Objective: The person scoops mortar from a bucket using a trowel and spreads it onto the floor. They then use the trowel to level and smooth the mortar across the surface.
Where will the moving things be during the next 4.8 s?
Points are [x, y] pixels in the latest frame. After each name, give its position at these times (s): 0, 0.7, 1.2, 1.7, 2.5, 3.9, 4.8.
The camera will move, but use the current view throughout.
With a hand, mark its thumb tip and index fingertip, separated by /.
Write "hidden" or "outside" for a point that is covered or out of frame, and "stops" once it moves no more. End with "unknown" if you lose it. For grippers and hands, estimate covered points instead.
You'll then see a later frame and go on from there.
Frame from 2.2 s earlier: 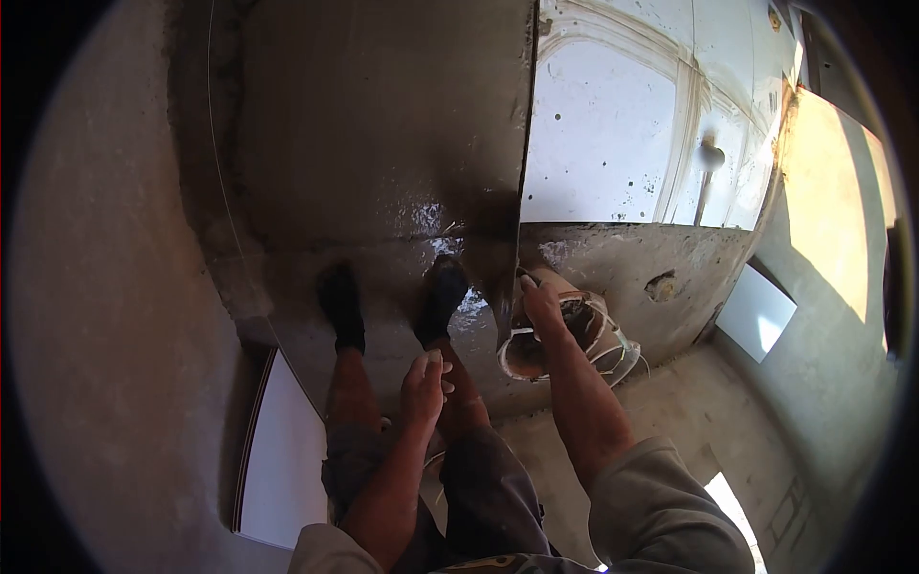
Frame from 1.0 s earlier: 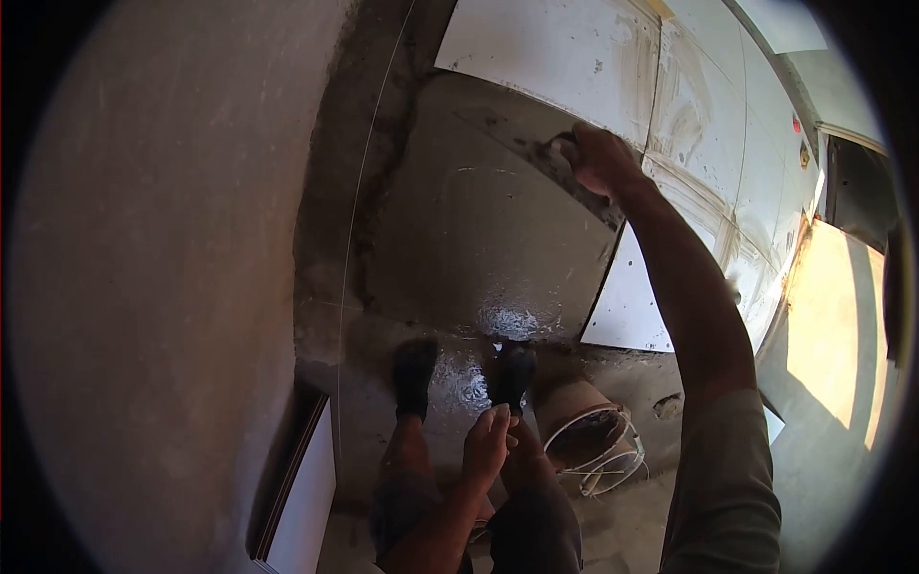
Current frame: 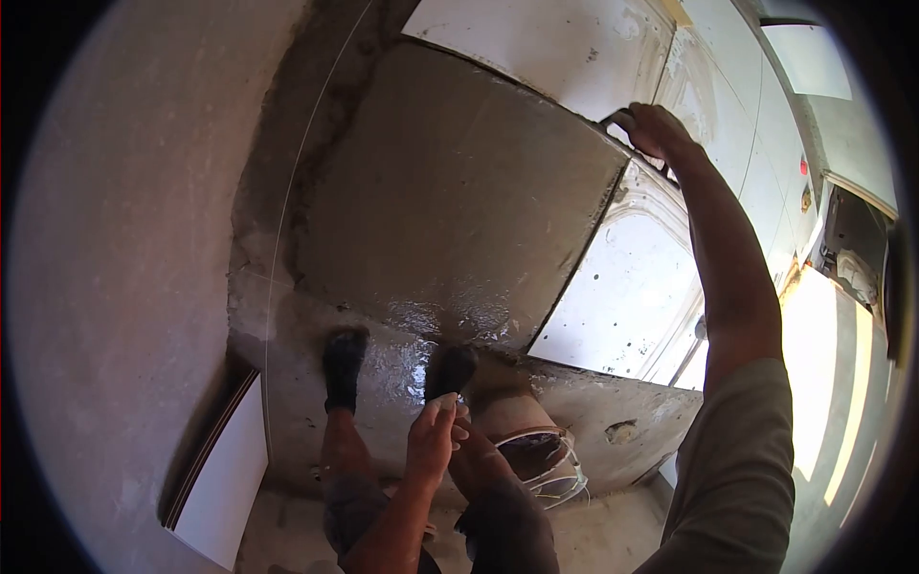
rectangular metal trowel: [620, 141] [668, 204] [653, 230] [627, 226] [523, 400] [475, 445] [495, 515]
right hand: [617, 116]/[621, 121] [672, 183]/[685, 192] [668, 222]/[664, 242] [641, 218]/[634, 242] [535, 394]/[532, 412] [493, 445]/[487, 452] [508, 521]/[507, 527]

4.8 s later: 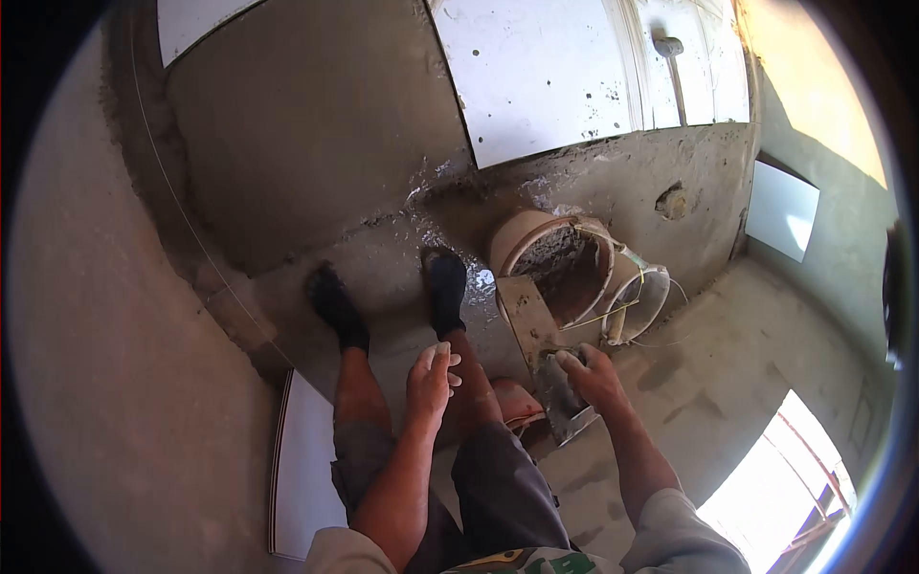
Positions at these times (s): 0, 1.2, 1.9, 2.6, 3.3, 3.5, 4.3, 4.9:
rectangular metal trowel: [546, 359] [486, 246] [465, 317] [607, 304] [555, 311] [549, 300] [560, 323] [444, 100]
left hand: [444, 346]/[447, 347] [413, 333]/[420, 333] [417, 331]/[426, 336] [443, 333]/[444, 336] [444, 336]/[447, 337] [442, 334]/[443, 335] [439, 333]/[441, 334] [410, 330]/[420, 332]
right hand: [563, 358]/[571, 367] [507, 208]/[499, 218] [486, 297]/[480, 314] [590, 325]/[592, 318] [541, 348]/[557, 336] [548, 338]/[563, 335] [571, 356]/[569, 367] [431, 124]/[440, 139]

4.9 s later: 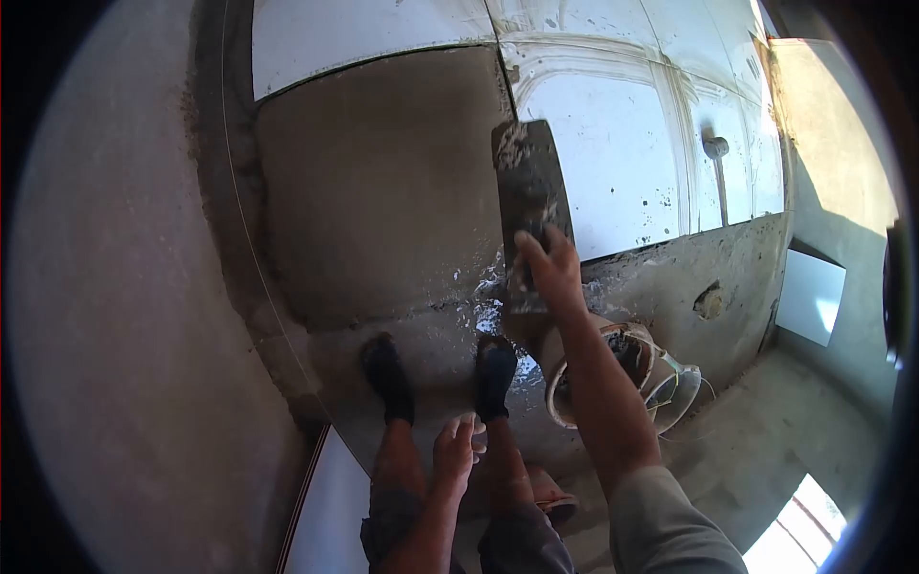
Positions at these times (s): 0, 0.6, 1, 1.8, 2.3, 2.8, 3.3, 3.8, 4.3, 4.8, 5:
rectangular metal trowel: [533, 212] [519, 101] [526, 108] [476, 119] [481, 130] [479, 143] [472, 119] [485, 114] [443, 121] [357, 164] [321, 193]
left hand: [469, 414]/[474, 416] [449, 397]/[462, 404] [451, 393]/[464, 399] [457, 394]/[469, 402] [463, 394]/[475, 402] [464, 395]/[477, 402] [466, 397]/[479, 403] [464, 394]/[479, 402] [462, 393]/[478, 399] [454, 392]/[472, 398] [449, 392]/[468, 398]
right hand: [520, 235]/[524, 248] [499, 131]/[509, 122] [495, 128]/[519, 127] [474, 109]/[496, 120] [479, 127]/[502, 139] [477, 142]/[498, 154] [468, 116]/[486, 129] [490, 108]/[509, 118] [443, 115]/[463, 125] [362, 166]/[386, 168] [331, 199]/[355, 199]

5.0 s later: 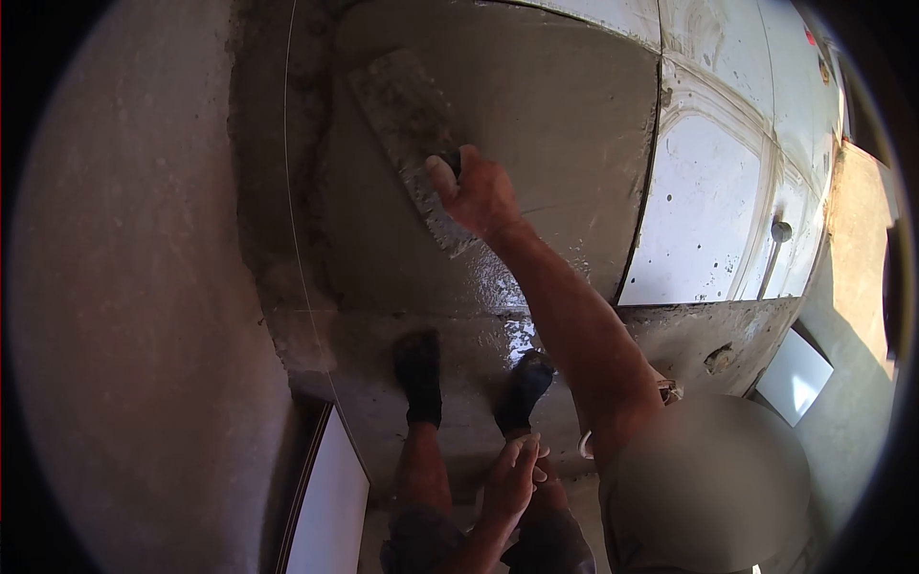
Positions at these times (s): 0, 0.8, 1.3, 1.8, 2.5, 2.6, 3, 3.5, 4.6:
rectangular metal trowel: [421, 149] [497, 102] [399, 94] [354, 105] [486, 64] [456, 66] [421, 104] [462, 252] [459, 284]
left hand: [534, 441]/[538, 440] [520, 441]/[531, 439] [509, 439]/[522, 438] [506, 440]/[521, 437] [526, 444]/[539, 439] [525, 446]/[539, 439] [526, 445]/[540, 438] [543, 445]/[552, 440] [558, 448]/[560, 442]
right hand: [436, 164]/[464, 172] [507, 101]/[523, 121] [395, 89]/[425, 106] [352, 104]/[387, 113] [469, 106]/[494, 85] [438, 92]/[469, 75] [427, 81]/[454, 74] [476, 249]/[491, 236] [464, 291]/[484, 286]

